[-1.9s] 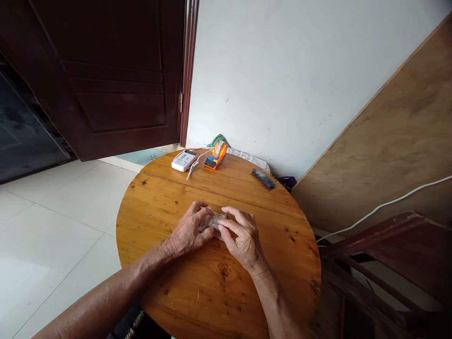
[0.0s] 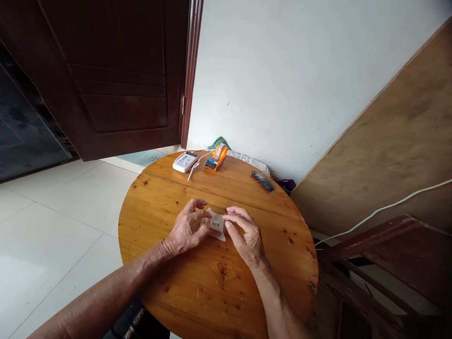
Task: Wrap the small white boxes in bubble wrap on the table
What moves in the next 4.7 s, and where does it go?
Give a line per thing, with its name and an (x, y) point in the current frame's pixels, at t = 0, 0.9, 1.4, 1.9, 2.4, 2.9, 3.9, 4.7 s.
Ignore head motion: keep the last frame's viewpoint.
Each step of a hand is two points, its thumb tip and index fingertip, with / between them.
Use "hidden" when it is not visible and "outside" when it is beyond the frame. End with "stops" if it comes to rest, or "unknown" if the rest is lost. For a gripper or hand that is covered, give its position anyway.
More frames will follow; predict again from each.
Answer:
small white box: (216, 223) (216, 225) (216, 226) (215, 225) (217, 226) (219, 235) (221, 231) (221, 231)
left hand: (207, 223)/(212, 219) (208, 224)/(216, 219) (209, 227)/(217, 224) (207, 221)/(210, 207) (212, 233)/(214, 205) (221, 244)/(219, 204) (214, 213)/(205, 222) (195, 204)/(192, 198)
right hand: (229, 221)/(222, 219) (227, 222)/(220, 220) (225, 221)/(219, 218) (222, 223)/(219, 214) (229, 213)/(225, 214) (237, 186)/(234, 186) (229, 216)/(229, 223) (245, 210)/(246, 219)

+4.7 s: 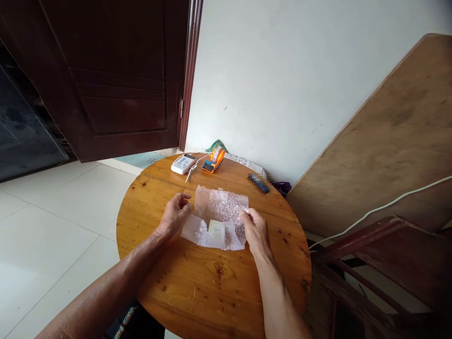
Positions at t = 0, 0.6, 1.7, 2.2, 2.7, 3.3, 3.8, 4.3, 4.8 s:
small white box: (217, 232) (217, 232) (219, 230) (267, 234) stops
pink bubble wrap sheet: (218, 218) (221, 220) (219, 241) (221, 239) (221, 239) (213, 225) (216, 239) stops
left hand: (192, 205)/(190, 199) (210, 223)/(212, 208) (218, 250)/(217, 211) (219, 281)/(227, 239) (220, 255)/(222, 233) (216, 276)/(227, 237) (217, 271)/(223, 239) (210, 267)/(218, 240) (242, 284)/(236, 242)
right hand: (241, 210)/(243, 220) (240, 212)/(238, 208) (219, 240)/(218, 218) (263, 237)/(267, 222) (185, 250)/(180, 239) (216, 229)/(214, 219) (228, 248)/(226, 225) (225, 246)/(226, 225) (254, 235)/(248, 225)

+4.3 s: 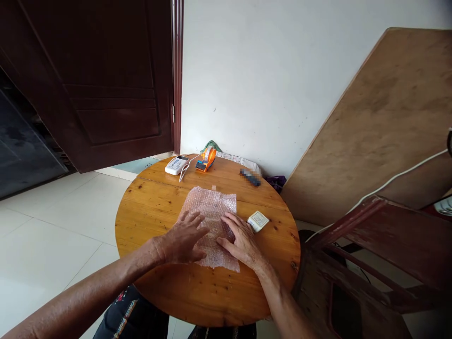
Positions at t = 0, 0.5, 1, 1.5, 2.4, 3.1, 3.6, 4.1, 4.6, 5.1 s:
small white box: (258, 221) (258, 221) (235, 212) (218, 212) (211, 217) stops
pink bubble wrap sheet: (212, 227) (212, 227) (212, 227) (212, 227) (212, 227) (212, 227) (212, 227) (206, 216) (212, 211) (211, 210)
left hand: (205, 256)/(212, 232) (234, 268)/(229, 233) (234, 268)/(229, 232) (220, 261)/(222, 235) (204, 250)/(204, 214) (204, 250)/(205, 215) (181, 257)/(188, 255) (190, 234)/(193, 237) (205, 212)/(202, 203) (205, 214)/(204, 215)
right hand: (219, 237)/(219, 218) (243, 223)/(238, 215) (235, 216)/(235, 208) (219, 212)/(220, 209) (211, 225)/(214, 210) (212, 228)/(212, 208) (214, 229)/(212, 207) (223, 218)/(219, 205) (221, 217)/(222, 214) (221, 214)/(223, 219)

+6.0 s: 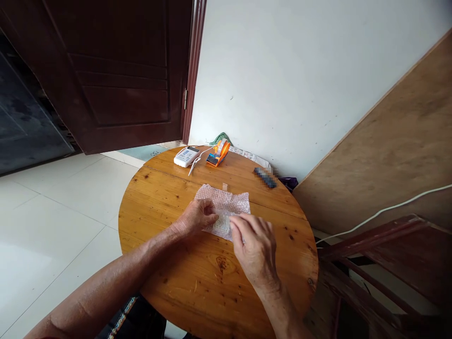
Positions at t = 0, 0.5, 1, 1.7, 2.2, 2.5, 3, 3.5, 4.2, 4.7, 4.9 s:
pink bubble wrap sheet: (223, 211) (218, 204) (213, 208) (213, 208) (227, 206) (229, 211) (234, 214) (233, 213) (227, 207) stops
left hand: (216, 216)/(211, 217) (218, 216)/(213, 215) (197, 209)/(194, 201) (205, 216)/(202, 212) (218, 227)/(224, 225) (220, 225)/(218, 229) (223, 221)/(223, 219) (223, 221)/(223, 219) (225, 223)/(225, 219) (222, 223)/(225, 210) (219, 224)/(225, 210)
right hand: (235, 222)/(229, 218) (219, 223)/(220, 221) (216, 228)/(212, 214) (214, 227)/(214, 223) (223, 229)/(221, 203) (237, 221)/(230, 205) (246, 225)/(252, 214) (242, 224)/(250, 214) (226, 213)/(232, 198) (220, 227)/(224, 197) (219, 236)/(222, 200)

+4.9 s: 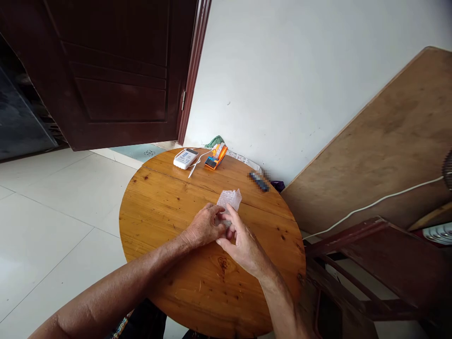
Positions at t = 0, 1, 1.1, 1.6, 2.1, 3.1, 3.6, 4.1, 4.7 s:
pink bubble wrap sheet: (229, 207) (227, 215) (227, 216) (227, 215) (226, 211) (229, 214) (227, 228) (223, 236) (220, 223)
left hand: (220, 226)/(226, 213) (222, 230)/(226, 202) (223, 230)/(227, 202) (223, 228)/(225, 198) (224, 230)/(231, 225) (224, 228)/(224, 223) (220, 228)/(225, 211) (215, 240)/(224, 224) (224, 220)/(217, 211)
right hand: (221, 237)/(224, 203) (235, 214)/(232, 200) (235, 214)/(233, 200) (237, 214)/(234, 200) (230, 213)/(225, 203) (232, 211)/(231, 210) (233, 230)/(231, 231) (228, 241)/(225, 232) (224, 213)/(226, 221)

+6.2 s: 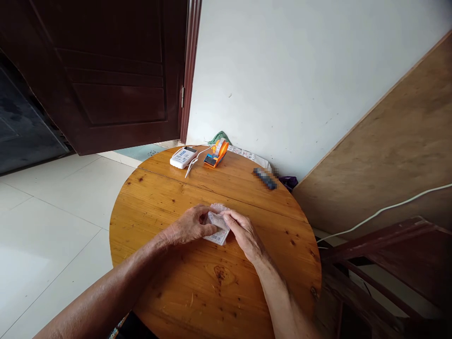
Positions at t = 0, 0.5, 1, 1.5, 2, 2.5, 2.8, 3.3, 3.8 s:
left hand: (216, 229)/(219, 216) (217, 228)/(219, 218) (217, 225)/(215, 207) (220, 229)/(218, 203) (215, 223)/(217, 204) (210, 216)/(213, 204) (211, 214)/(215, 212) (212, 215)/(213, 216) (214, 215)/(212, 216)
right hand: (223, 214)/(216, 218) (225, 212)/(219, 212) (222, 215)/(221, 216) (224, 207)/(226, 200) (224, 207)/(228, 198) (222, 212)/(219, 206) (222, 213)/(217, 211) (222, 216)/(217, 219) (224, 221)/(217, 222)

